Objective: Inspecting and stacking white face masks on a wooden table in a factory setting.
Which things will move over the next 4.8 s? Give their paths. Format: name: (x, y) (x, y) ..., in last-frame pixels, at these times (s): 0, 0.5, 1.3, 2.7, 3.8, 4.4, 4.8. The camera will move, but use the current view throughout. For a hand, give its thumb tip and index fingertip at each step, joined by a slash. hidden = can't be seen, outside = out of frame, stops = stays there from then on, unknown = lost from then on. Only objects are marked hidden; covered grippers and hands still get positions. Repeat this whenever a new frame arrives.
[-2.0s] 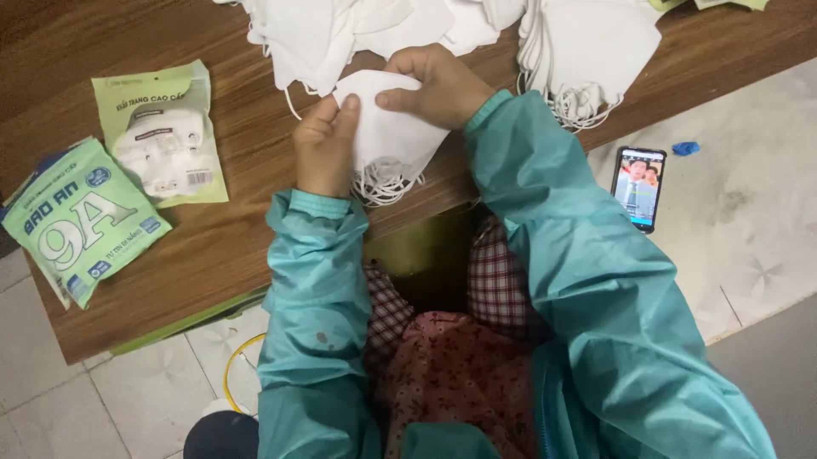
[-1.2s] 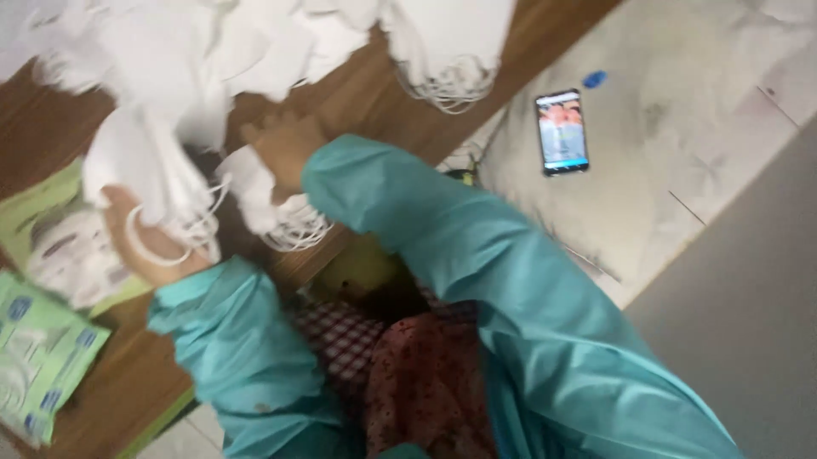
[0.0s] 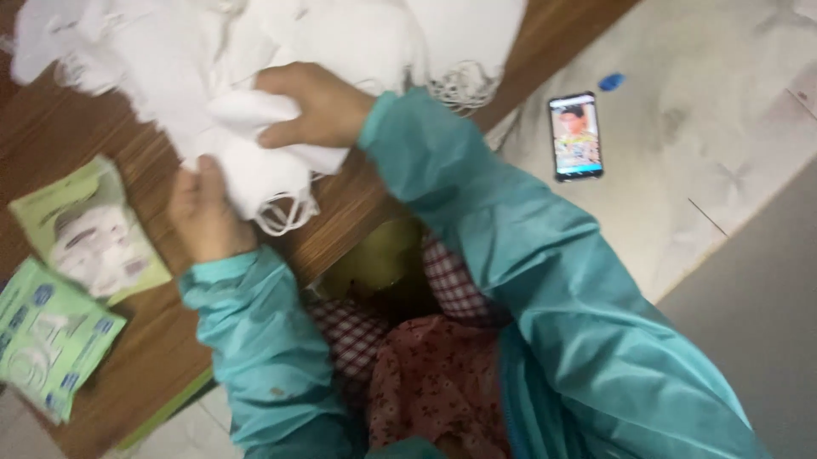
stack of white face masks: (255, 172) (261, 176) (274, 167) (270, 162) (272, 168) (290, 169) (288, 162)
white face mask: (274, 125) (277, 167) (275, 161) hidden hidden hidden hidden
white face mask: hidden hidden hidden hidden (270, 157) (287, 160) hidden
left hand: (209, 158)/(213, 152) (200, 159)/(214, 157) (237, 157)/(233, 142) (237, 156)/(230, 144) (215, 148)/(216, 130) (247, 157)/(220, 124) (252, 157)/(252, 140)
right hand: (257, 140)/(248, 103) (258, 169)/(251, 153) (251, 165)/(255, 147) (363, 45)/(342, 14) (244, 163)/(257, 124) (263, 171)/(252, 119) (269, 129)/(268, 98)

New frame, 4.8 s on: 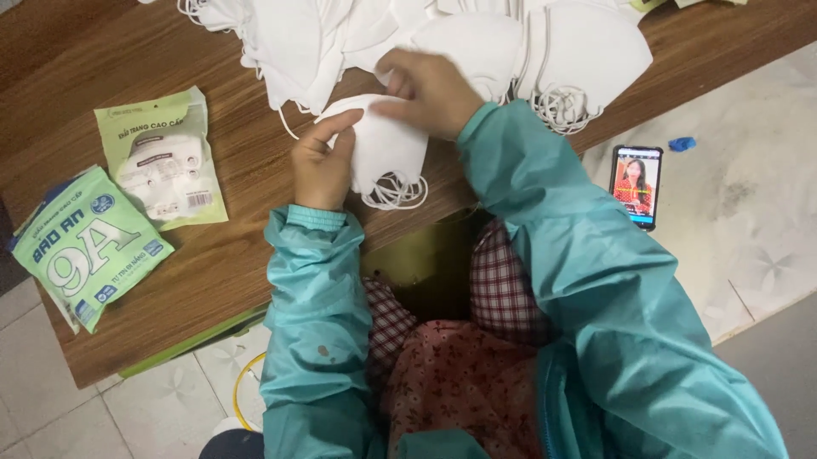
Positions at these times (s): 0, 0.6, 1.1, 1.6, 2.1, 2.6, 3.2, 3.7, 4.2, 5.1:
stack of white face masks: (380, 143) (372, 142) (370, 142) (362, 142) (369, 136) (370, 138) (369, 139) (362, 141) (373, 141) (361, 128)
white face mask: hidden hidden (450, 56) (406, 58) (369, 131) hidden hidden hidden hidden hidden
white face mask: hidden hidden hidden hidden hidden hidden (445, 53) (403, 49) (379, 117) hidden
left hand: (351, 129)/(357, 114) (346, 122)/(344, 108) (345, 120)/(345, 108) (335, 108)/(341, 103) (329, 110)/(337, 102) (332, 111)/(340, 105) (333, 112)/(341, 106) (325, 109)/(330, 102) (324, 109)/(340, 98) (319, 108)/(337, 103)
right hand: (372, 108)/(379, 79) (450, 80)/(467, 5) (452, 36)/(460, 23) (430, 6)/outside (385, 72)/(389, 68) (432, 86)/outside (438, 78)/(454, 13) (426, 9)/outside (387, 82)/(394, 80) (417, 88)/(433, 20)

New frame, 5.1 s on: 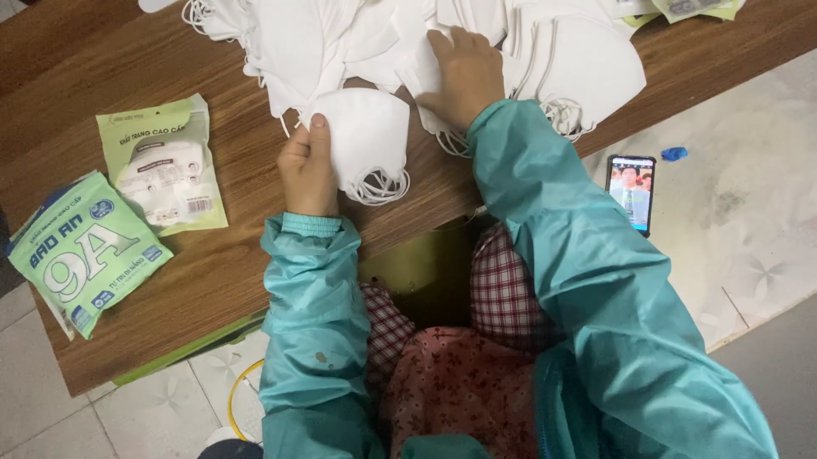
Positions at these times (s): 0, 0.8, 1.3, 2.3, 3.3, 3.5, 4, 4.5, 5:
stack of white face masks: (361, 138) (362, 138) (363, 142) (352, 159) (359, 143) (361, 144) (366, 145) (366, 146) (373, 166)
white face mask: hidden hidden (436, 95) (349, 140) (355, 141) hidden hidden hidden hidden
white face mask: hidden hidden hidden hidden hidden hidden hidden (420, 65) (372, 154)
left hand: (320, 118)/(338, 114) (322, 118)/(336, 108) (322, 120)/(333, 116) (329, 144)/(328, 114) (322, 121)/(329, 114) (325, 121)/(328, 109) (328, 122)/(333, 110) (330, 123)/(332, 111) (366, 132)/(324, 91)
right hand: (416, 100)/(432, 35) (435, 87)/(449, 51) (443, 65)/(438, 62) (354, 107)/(346, 97) (381, 95)/(394, 93) (427, 111)/(432, 65) (456, 100)/(439, 79) (428, 68)/(415, 37) (362, 101)/(364, 104)

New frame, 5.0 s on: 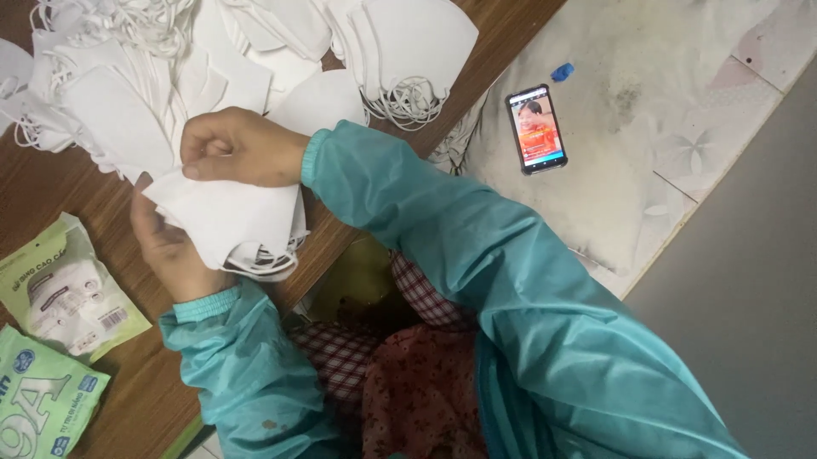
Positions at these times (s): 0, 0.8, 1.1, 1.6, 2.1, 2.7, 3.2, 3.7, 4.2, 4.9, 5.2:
stack of white face masks: (243, 223) (247, 207) (248, 208) (252, 209) (268, 204) (253, 195) (216, 191) stops
white face mask: (227, 217) (243, 205) hidden hidden hidden hidden hidden hidden hidden hidden hidden
white face mask: hidden hidden hidden (295, 120) (240, 151) (247, 180) hidden hidden hidden hidden hidden
left hand: (217, 194)/(146, 175) (199, 197)/(207, 205) (201, 199)/(207, 207) (206, 198)/(210, 206) (212, 190)/(210, 184) (198, 188)/(210, 176) (156, 204)/(166, 203) (164, 201)/(168, 185) (166, 200)/(170, 185) (171, 199)/(185, 205) (168, 199)/(181, 231)
right hand: (184, 172)/(192, 173) (224, 118)/(243, 120) (297, 135)/(286, 76) (322, 112)/(290, 100) (217, 116)/(221, 109) (227, 152)/(231, 142) (272, 118)/(277, 89) (310, 121)/(294, 101) (320, 122)/(298, 103) (321, 117)/(291, 95) (279, 99)/(248, 87)

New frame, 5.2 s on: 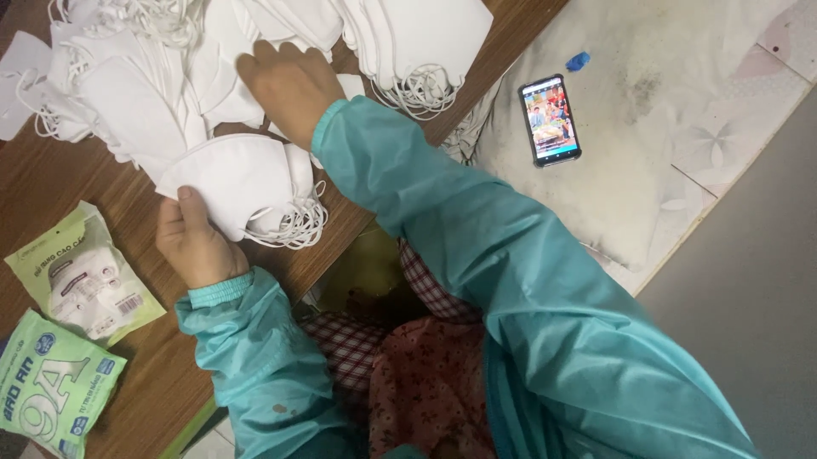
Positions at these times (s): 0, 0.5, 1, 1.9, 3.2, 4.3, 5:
stack of white face masks: (234, 182) (239, 188) (242, 186) (227, 180) (256, 186) (242, 178) (246, 186)
white face mask: (274, 96) (229, 163) (232, 177) hidden hidden hidden hidden
white face mask: hidden hidden hidden (301, 115) (258, 169) (239, 176) hidden
left hand: (184, 189)/(195, 219) (189, 189)/(193, 177) (200, 177)/(206, 164) (186, 190)/(195, 193) (188, 185)/(184, 169) (215, 194)/(196, 170) (218, 190)/(207, 176)
right hand: (291, 90)/(261, 77) (210, 120)/(213, 117) (213, 134)/(209, 132) (308, 138)/(295, 93) (228, 168)/(232, 142) (313, 130)/(297, 98) (335, 123)/(308, 112)

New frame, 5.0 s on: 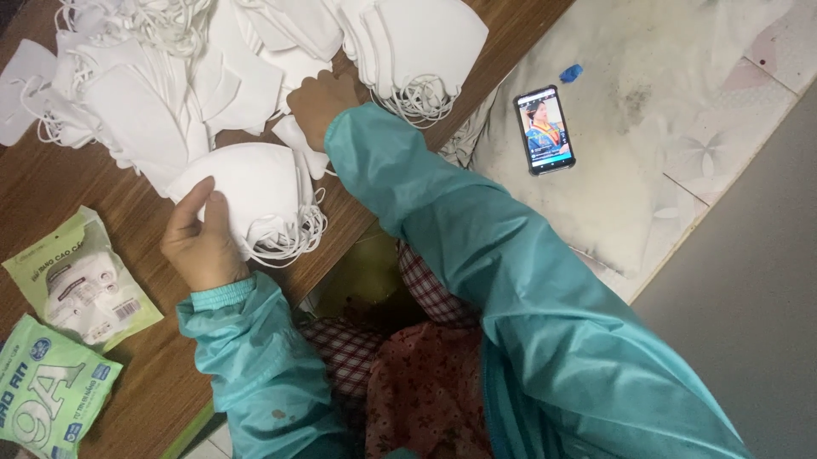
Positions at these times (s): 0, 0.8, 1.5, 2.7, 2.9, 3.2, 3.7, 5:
stack of white face masks: (246, 191) (247, 205) (203, 194) (245, 187) (249, 191) (258, 186) (234, 198) (242, 192)
white face mask: (304, 134) (232, 201) (203, 197) hidden hidden hidden hidden hidden
small stack of white face masks: hidden hidden (282, 197) (324, 135) (326, 134) (320, 148) stops
white face mask: hidden hidden hidden hidden hidden (313, 135) (279, 147) (242, 192)
left hand: (218, 195)/(208, 182) (162, 190)/(194, 172) (146, 201)/(156, 183) (191, 192)/(200, 174) (196, 194)/(201, 177) (207, 195)/(213, 186) (203, 194)/(221, 206) (192, 195)/(216, 205)
right hand: (334, 131)/(308, 120) (227, 190)/(224, 170) (221, 122)/(221, 124) (314, 132)/(316, 114) (326, 145)/(325, 97) (344, 139)/(321, 118) (281, 108)/(286, 104) (319, 152)/(312, 97)

